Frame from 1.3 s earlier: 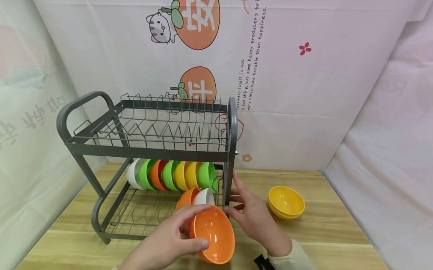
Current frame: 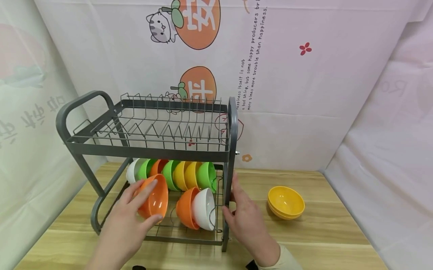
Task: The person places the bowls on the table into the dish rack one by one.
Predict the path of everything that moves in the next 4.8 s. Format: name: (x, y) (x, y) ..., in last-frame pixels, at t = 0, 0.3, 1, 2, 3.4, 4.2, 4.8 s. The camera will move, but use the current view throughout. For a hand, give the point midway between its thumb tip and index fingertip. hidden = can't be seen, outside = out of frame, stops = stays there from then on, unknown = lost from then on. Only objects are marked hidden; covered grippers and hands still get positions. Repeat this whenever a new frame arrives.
orange plastic bowl: (154, 198) (164, 203) (171, 206) stops
left hand: (165, 197) (175, 202) (184, 206) (187, 205) (210, 187) (235, 195) (233, 196)
right hand: (232, 190) (232, 190) (232, 191) (232, 190) (246, 184) (305, 181) (300, 200)

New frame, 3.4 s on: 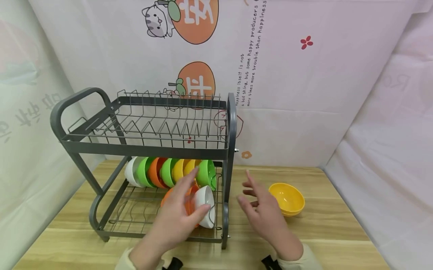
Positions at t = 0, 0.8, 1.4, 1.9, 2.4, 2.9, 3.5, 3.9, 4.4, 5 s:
yellow plastic bowl: (288, 198) (288, 198) (286, 199) (286, 198) (287, 198) (285, 192) (271, 199) (260, 209) (255, 214) (238, 222)
left hand: (209, 185) (235, 193) (232, 194) (232, 194) (233, 195) (234, 195) (236, 194) (241, 200) (248, 209) (234, 211)
right hand: (245, 182) (305, 179) (300, 197) (301, 200) (303, 196) (300, 193) (284, 198) (274, 207) (268, 209) (265, 201)

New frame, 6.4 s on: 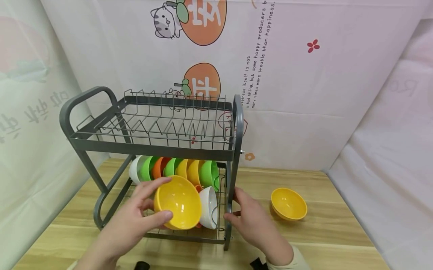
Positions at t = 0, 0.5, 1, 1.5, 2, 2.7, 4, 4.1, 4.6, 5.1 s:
yellow plastic bowl: (179, 202) (146, 194) (157, 202) (162, 203) stops
left hand: (178, 195) (157, 192) (168, 201) (173, 201) (173, 200) (173, 199) (195, 184) (203, 184) (232, 189) (242, 193)
right hand: (230, 201) (229, 202) (230, 202) (230, 202) (230, 202) (230, 202) (235, 201) (240, 200) (289, 184) (312, 190)

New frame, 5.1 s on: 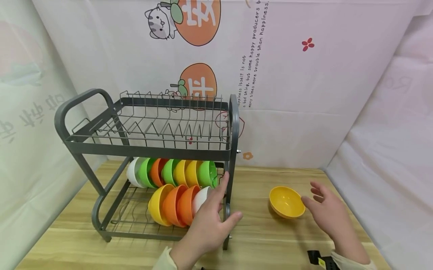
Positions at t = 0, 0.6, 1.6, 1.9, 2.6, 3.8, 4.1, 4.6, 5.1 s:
yellow plastic bowl: (288, 202) (288, 202) (284, 202) (284, 202) (272, 207) (249, 226) (244, 228) (219, 229) (204, 227)
right hand: (309, 187) (302, 202) (297, 204) (297, 204) (285, 204) (262, 215) (261, 207) (241, 189) (231, 192)

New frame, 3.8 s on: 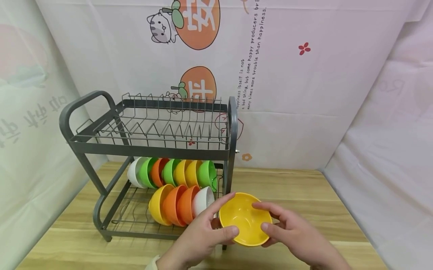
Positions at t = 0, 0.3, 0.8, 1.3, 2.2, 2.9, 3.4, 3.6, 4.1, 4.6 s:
yellow plastic bowl: (246, 219) (241, 221) (218, 224) (203, 223) (140, 186) (141, 197) (146, 201) stops
left hand: (241, 209) (237, 211) (215, 210) (202, 210) (152, 185) (154, 200) (161, 201) stops
right hand: (260, 213) (259, 206) (240, 188) (230, 191) (227, 197) stops

